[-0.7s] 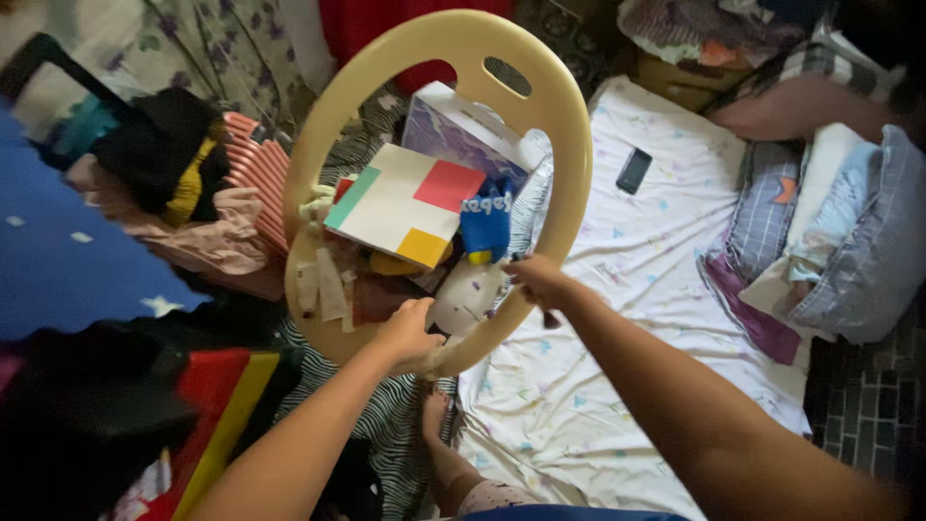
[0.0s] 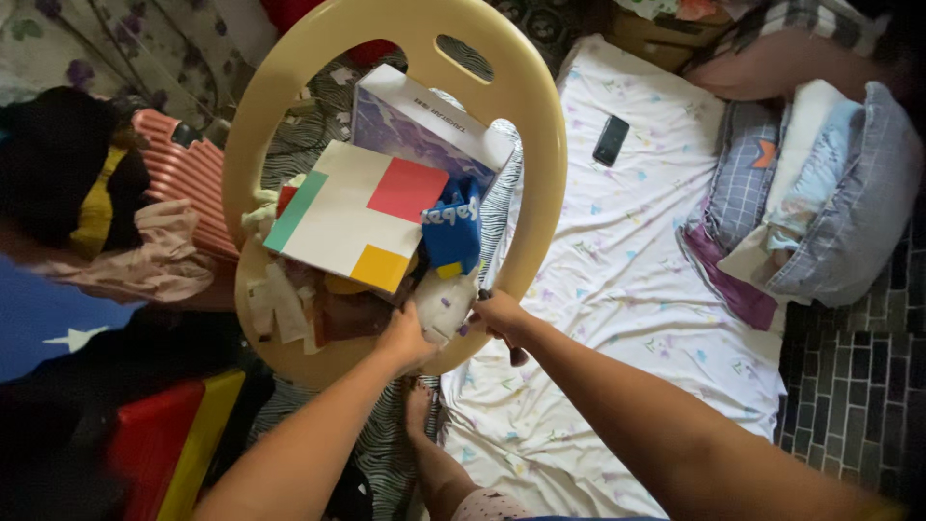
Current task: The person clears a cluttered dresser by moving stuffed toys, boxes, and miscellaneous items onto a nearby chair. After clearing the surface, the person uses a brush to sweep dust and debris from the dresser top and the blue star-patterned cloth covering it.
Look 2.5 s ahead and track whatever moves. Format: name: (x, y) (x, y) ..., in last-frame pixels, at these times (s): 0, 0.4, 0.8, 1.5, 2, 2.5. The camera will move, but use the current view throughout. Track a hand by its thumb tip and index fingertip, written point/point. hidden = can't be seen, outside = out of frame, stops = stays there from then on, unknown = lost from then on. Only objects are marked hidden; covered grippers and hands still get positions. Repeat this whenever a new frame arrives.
white and purple mini sewing machine: (444, 305) (445, 320) (454, 337) (419, 443) hidden hidden
black-handled makeup brush: (503, 330) (509, 344) (512, 368) (588, 389) outside hidden
left hand: (443, 349)/(410, 300) (431, 367)/(410, 311) (450, 392)/(417, 319) (433, 462)/(333, 341) unknown
right hand: (474, 305)/(473, 314) (475, 332)/(477, 330) (483, 349)/(486, 348) (526, 354)/(530, 357) unknown

